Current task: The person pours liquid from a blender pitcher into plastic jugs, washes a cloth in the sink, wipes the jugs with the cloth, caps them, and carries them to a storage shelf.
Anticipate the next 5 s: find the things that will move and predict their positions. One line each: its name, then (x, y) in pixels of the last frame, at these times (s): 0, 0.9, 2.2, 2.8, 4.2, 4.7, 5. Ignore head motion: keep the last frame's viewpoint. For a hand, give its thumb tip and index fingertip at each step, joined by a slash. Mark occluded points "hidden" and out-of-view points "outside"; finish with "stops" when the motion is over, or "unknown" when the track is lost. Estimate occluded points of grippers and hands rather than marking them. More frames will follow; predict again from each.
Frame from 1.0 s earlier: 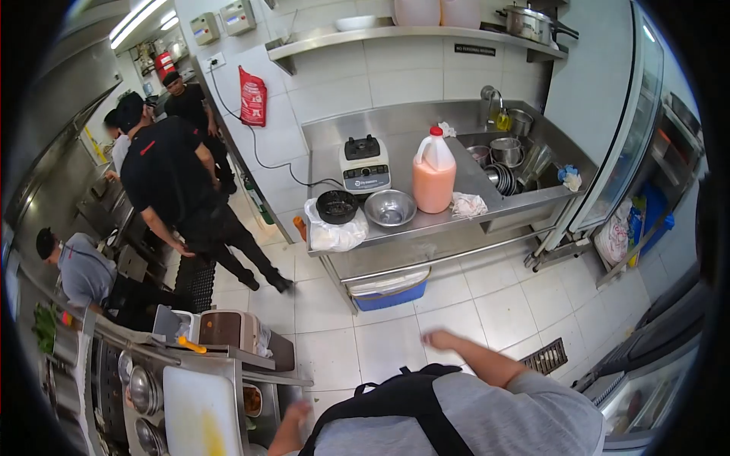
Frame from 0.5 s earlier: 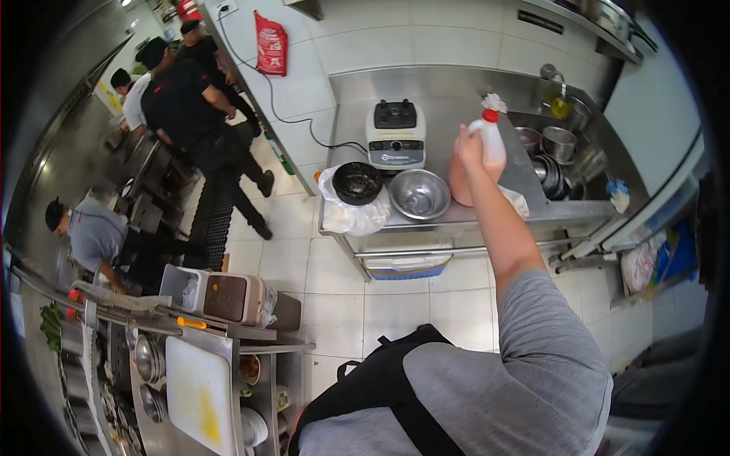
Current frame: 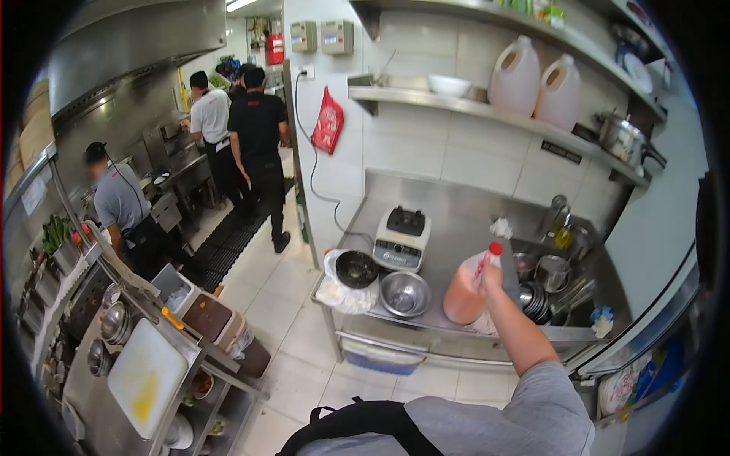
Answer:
red-capped plastic jug of pink liquid: (471, 287) hidden outside outside hidden hidden hidden
left hand: (280, 440)/(275, 433) outside unknown
right hand: (487, 249)/(479, 260) outside outside outside outside outside outside/(242, 454)

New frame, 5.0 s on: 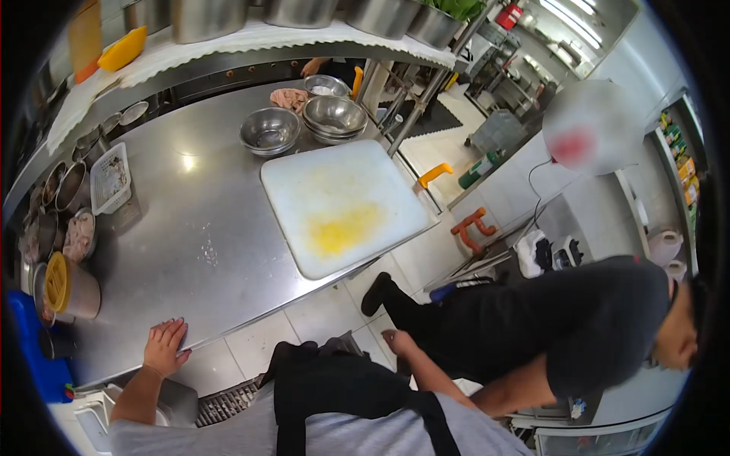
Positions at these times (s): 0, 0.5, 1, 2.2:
stainless steel bowl: (552, 291) (552, 291) (552, 291) (581, 344)
left hand: (187, 352)/(183, 324) (402, 283)/(395, 282) (517, 261)/(523, 254) (545, 262)/(540, 251)
right hand: (383, 336)/(382, 333) (412, 338)/(410, 337) (468, 340)/(465, 341) (577, 350)/(576, 353)

